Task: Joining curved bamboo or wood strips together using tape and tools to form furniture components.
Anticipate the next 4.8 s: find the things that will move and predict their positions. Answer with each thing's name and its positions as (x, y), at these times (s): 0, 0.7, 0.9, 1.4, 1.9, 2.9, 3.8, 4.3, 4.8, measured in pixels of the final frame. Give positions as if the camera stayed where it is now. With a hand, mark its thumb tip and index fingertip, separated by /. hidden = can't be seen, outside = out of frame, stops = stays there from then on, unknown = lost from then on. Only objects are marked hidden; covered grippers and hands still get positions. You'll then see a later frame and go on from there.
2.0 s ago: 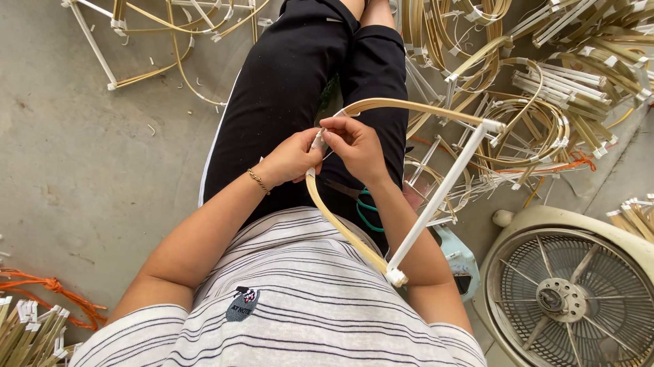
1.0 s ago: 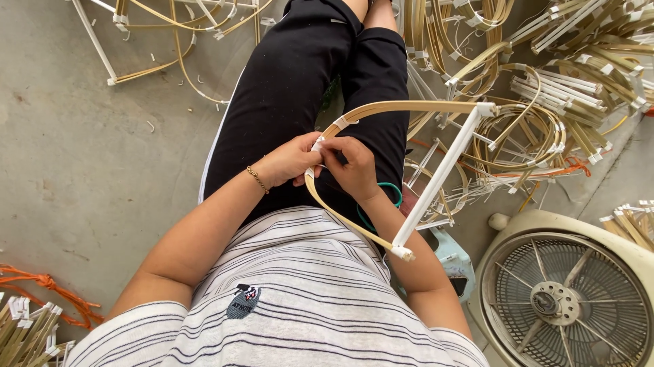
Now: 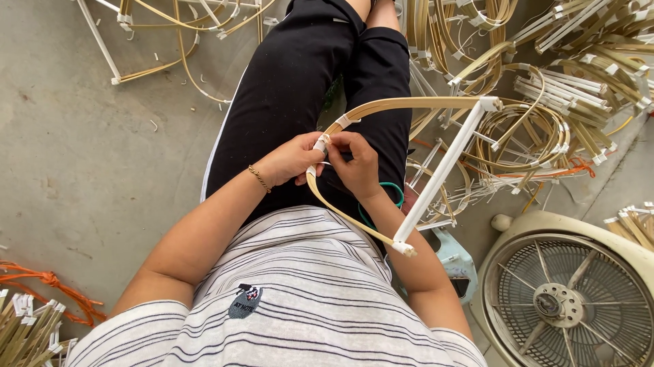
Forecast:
U-shaped bamboo frame with white crossbars: (393, 161) (402, 158) (404, 161) (405, 159) (397, 163) (379, 144) (356, 118) (367, 149) (331, 123)
left hand: (323, 153)/(338, 149) (325, 154)/(332, 153) (326, 153)/(333, 152) (324, 156)/(333, 154) (325, 152)/(337, 150) (325, 148)/(340, 137) (327, 149)/(340, 138) (325, 133)/(332, 148) (327, 139)/(335, 145)
right hand: (328, 144)/(333, 140) (328, 148)/(330, 144) (327, 147)/(328, 146) (325, 146)/(325, 144) (327, 142)/(330, 137) (328, 145)/(332, 131) (341, 145)/(343, 136) (335, 141)/(338, 143) (369, 184)/(373, 168)

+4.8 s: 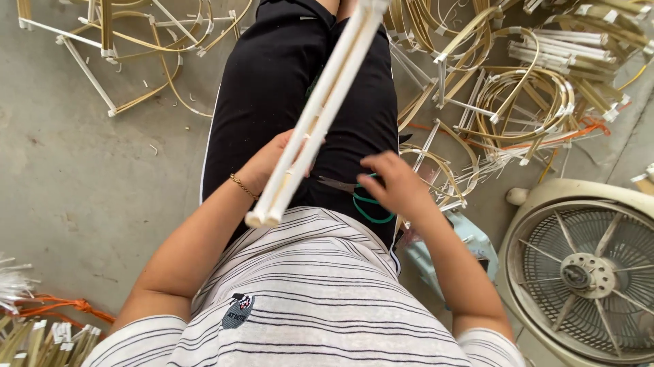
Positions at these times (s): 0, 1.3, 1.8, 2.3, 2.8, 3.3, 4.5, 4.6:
U-shaped bamboo frame with white crossbars: (315, 122) (337, 114) (338, 186) (297, 107) (313, 122) (375, 170) (348, 124) (354, 124)
green-handled scissors: (364, 195) (360, 184) (347, 187) (367, 200) (363, 201) (363, 201) (345, 171) (348, 169)
left hand: (312, 139)/(323, 143) (315, 144)/(328, 138) (320, 130)/(331, 137) (312, 139)/(323, 118) (313, 158)/(320, 143) (310, 142)/(316, 122) (309, 139)/(322, 134) (310, 140)/(322, 138)
right hand: (362, 177)/(364, 160) (342, 191)/(356, 163) (340, 203)/(342, 172) (367, 214)/(363, 180) (325, 136)/(325, 125) (311, 125)/(313, 131) (344, 181)/(360, 160) (346, 176)/(347, 150)

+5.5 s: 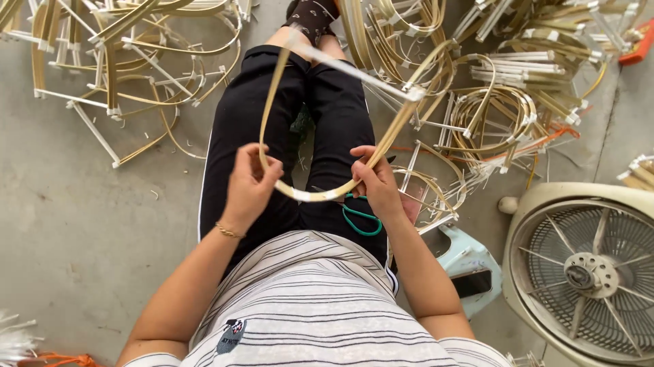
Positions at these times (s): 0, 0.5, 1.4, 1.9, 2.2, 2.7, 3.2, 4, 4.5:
U-shaped bamboo frame with white crossbars: (329, 127) (321, 158) hidden hidden hidden hidden hidden hidden hidden
U-shaped bamboo frame with white crossbars: (470, 100) (470, 100) (454, 103) (358, 108) (318, 162) (340, 147) (309, 149) (387, 162) (306, 151)
left hand: (280, 165)/(268, 148) (256, 140)/(257, 125) (245, 150)/(216, 116) (236, 131)/(219, 108) (281, 143)/(273, 132) (277, 142)/(274, 129) (281, 144)/(289, 139) (313, 154)/(313, 164) (306, 152)/(315, 158)
right hand: (358, 164)/(355, 151) (350, 197)/(349, 177) (454, 126)/(468, 126) (390, 179)/(385, 171) (396, 187)/(387, 173) (385, 178)/(381, 154) (365, 210)/(371, 176) (300, 196)/(315, 185) (323, 177)/(320, 175)

